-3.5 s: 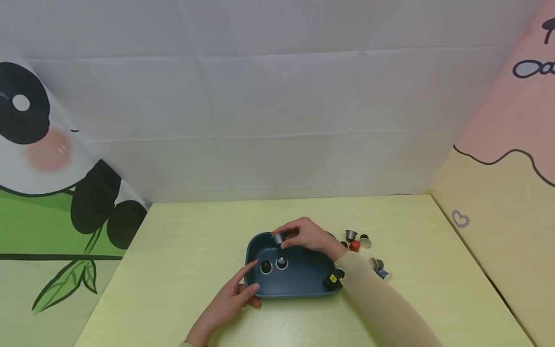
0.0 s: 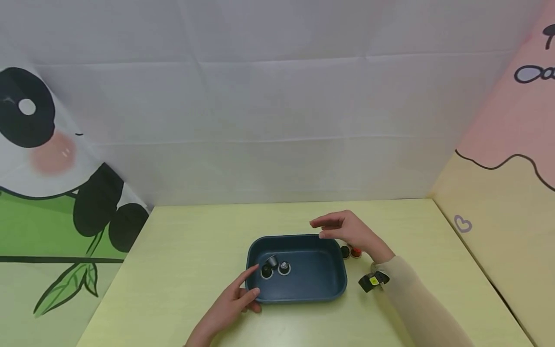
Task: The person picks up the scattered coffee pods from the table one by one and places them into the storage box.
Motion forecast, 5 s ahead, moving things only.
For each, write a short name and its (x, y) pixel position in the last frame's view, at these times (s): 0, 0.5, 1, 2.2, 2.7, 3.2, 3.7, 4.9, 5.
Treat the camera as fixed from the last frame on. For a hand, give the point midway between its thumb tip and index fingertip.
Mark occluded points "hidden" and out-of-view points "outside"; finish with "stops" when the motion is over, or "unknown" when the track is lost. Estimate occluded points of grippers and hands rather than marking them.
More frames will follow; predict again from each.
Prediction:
black coffee pod: (344, 252) (344, 252) (344, 252) (347, 253) (347, 252) (349, 248) (353, 242) (339, 234) (336, 233)
right hand: (307, 230) (327, 232) (337, 241) (337, 253) (338, 252) (341, 247) (344, 241) (330, 233) (328, 231)

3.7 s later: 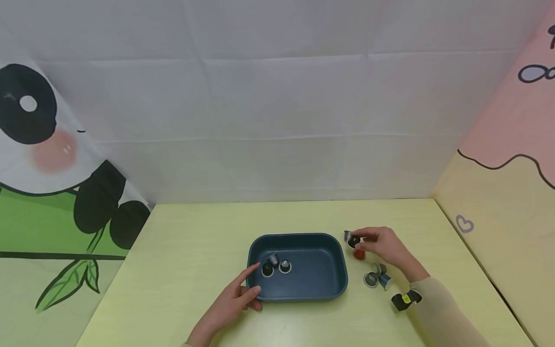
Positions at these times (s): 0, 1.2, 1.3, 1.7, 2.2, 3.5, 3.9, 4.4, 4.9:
black coffee pod: (354, 241) (340, 233) (337, 232) (326, 231) (312, 234) (289, 236) (286, 248) (288, 255) (291, 260)
right hand: (345, 240) (331, 232) (329, 231) (318, 229) (303, 231) (281, 234) (278, 245) (280, 253) (281, 256)

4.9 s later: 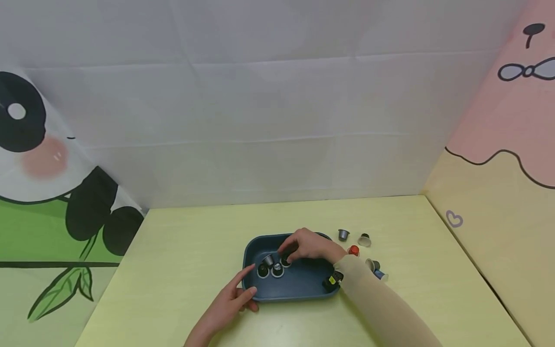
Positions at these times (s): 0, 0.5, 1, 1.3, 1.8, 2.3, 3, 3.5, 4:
right hand: (276, 257) (273, 250) (272, 244) (276, 240) (293, 233) (318, 234) (348, 244) (371, 260) (371, 272)

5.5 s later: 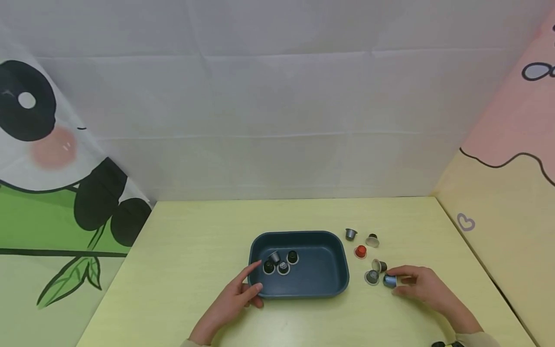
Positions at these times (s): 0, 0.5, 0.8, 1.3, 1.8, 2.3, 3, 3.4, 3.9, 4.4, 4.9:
blue coffee pod: (390, 280) (393, 278) (395, 274) (395, 268) (386, 263) (374, 261) (358, 261) (349, 256) (336, 252) (321, 245) (305, 232)
right hand: (380, 281) (383, 278) (385, 273) (385, 268) (377, 263) (364, 262) (349, 260) (339, 257) (326, 253) (311, 246) (296, 233)

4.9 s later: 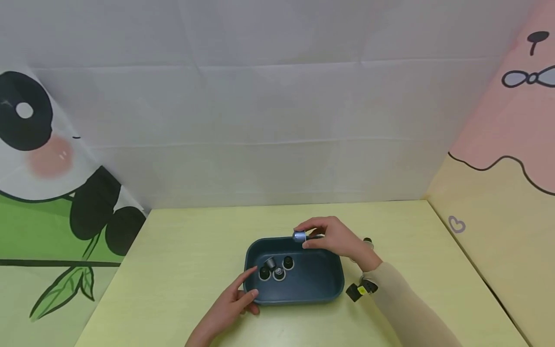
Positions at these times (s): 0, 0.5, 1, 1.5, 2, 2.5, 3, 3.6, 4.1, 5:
blue coffee pod: (300, 236) (297, 225) (295, 225) (286, 235) (281, 248) (279, 256) (279, 259) stops
right hand: (292, 238) (289, 225) (288, 225) (279, 235) (273, 250) (272, 257) (273, 259) (271, 257) (268, 251) (276, 233)

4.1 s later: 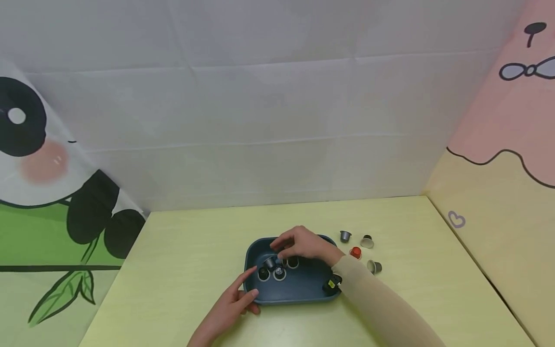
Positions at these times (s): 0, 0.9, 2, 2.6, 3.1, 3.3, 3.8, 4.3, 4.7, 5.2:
right hand: (267, 251) (275, 232) (305, 234) (317, 235) (328, 234) (332, 236) (342, 243) (344, 249) (345, 253) (346, 256)

